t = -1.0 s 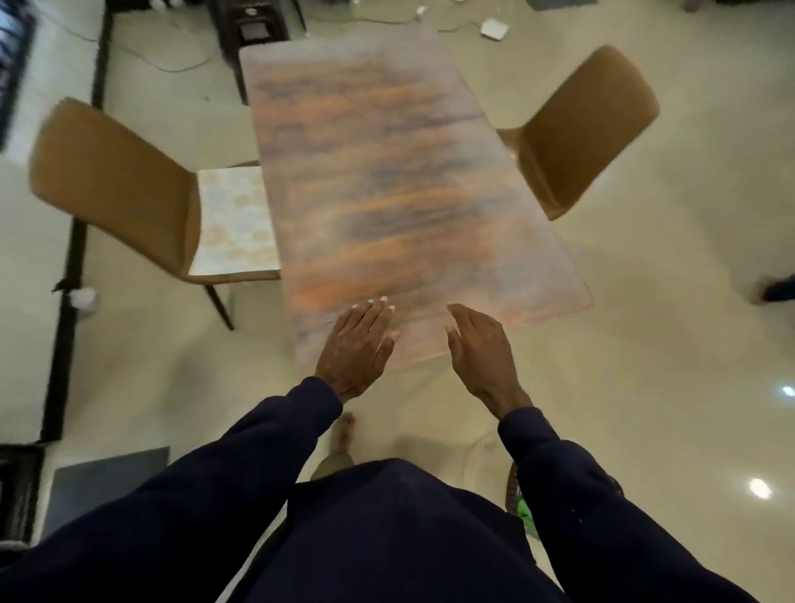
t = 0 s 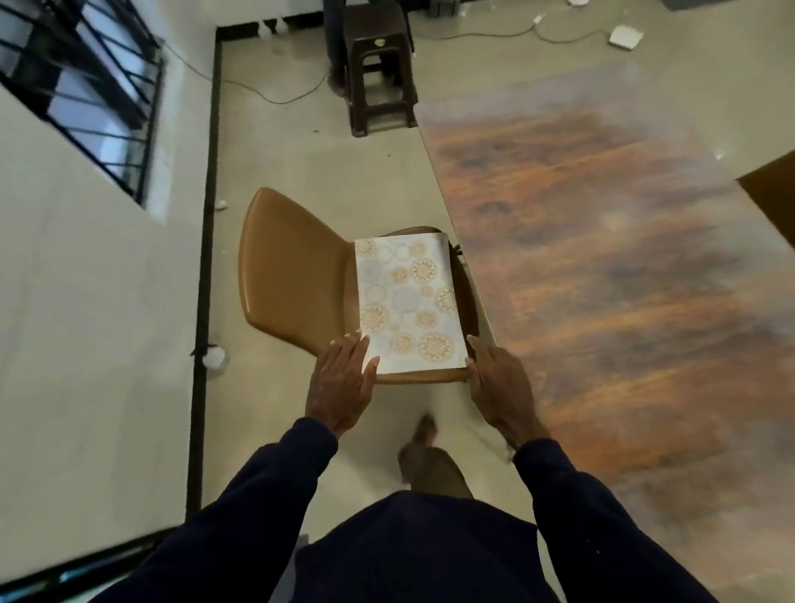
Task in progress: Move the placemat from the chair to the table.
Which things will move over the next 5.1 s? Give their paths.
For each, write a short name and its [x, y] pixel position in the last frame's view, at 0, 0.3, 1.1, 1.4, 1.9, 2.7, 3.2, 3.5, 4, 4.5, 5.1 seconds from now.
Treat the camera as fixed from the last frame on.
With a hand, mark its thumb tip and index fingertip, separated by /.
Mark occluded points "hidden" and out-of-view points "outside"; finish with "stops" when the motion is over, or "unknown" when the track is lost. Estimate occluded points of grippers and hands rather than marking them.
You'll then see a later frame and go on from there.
white placemat with gold floral circles: [407, 302] [407, 302] [407, 302] [405, 301] [406, 305] [409, 321] [411, 342] [405, 352] [469, 373] [561, 437] [649, 445]
left hand: [372, 357]/[363, 342] [380, 294]/[376, 282] [390, 260]/[399, 247] [386, 256]/[390, 235] [389, 271]/[387, 246] [385, 279]/[378, 259] [377, 284]/[375, 284] [367, 283]/[371, 281] [403, 293]/[406, 289] [473, 367]/[483, 355] [560, 419]/[538, 382]
right hand: [470, 361]/[472, 346] [446, 321]/[452, 312] [407, 349]/[425, 352] [396, 355]/[416, 361] [395, 364]/[417, 370] [405, 385]/[438, 381] [424, 418]/[456, 410] [424, 446]/[460, 434] [523, 512]/[567, 490] [676, 574]/[709, 538] outside

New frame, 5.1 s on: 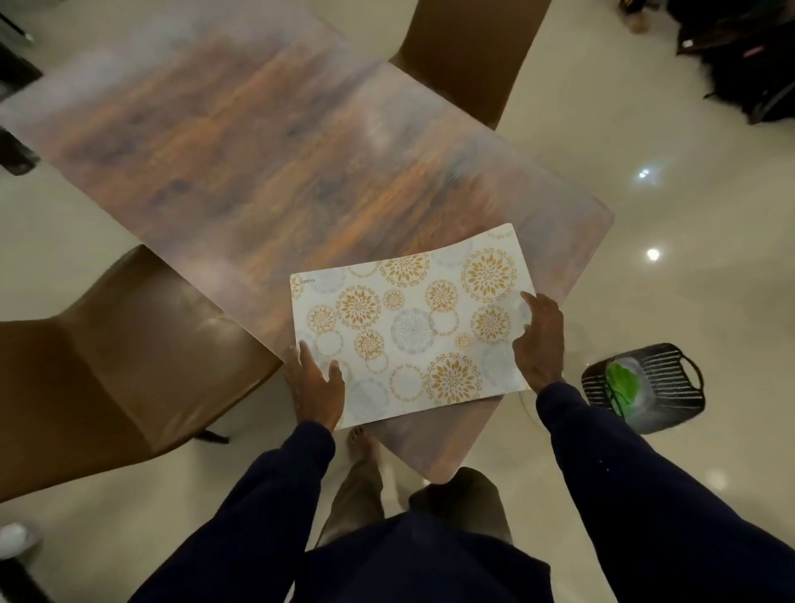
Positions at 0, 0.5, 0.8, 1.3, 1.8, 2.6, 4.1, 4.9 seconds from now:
white placemat with gold floral circles: [412, 329] [422, 321] [421, 314] [408, 198] [402, 126] [387, 102] [375, 116] [375, 116]
white placemat with gold floral circles: hidden hidden hidden [400, 334] [400, 334] [400, 334] [284, 254] [259, 235]
left hand: [333, 363]/[301, 342] [420, 356]/[373, 351] [433, 344]/[389, 339] [465, 265]/[430, 257] [446, 198]/[414, 189] [423, 177]/[395, 168] [338, 323]/[304, 312] [296, 308]/[265, 294]
right hand: [533, 340]/[527, 299] [492, 328]/[479, 299] [492, 296]/[464, 281] [471, 229]/[453, 212] [471, 164]/[453, 148] [452, 144]/[436, 125] [359, 282]/[345, 250] [328, 274]/[315, 237]

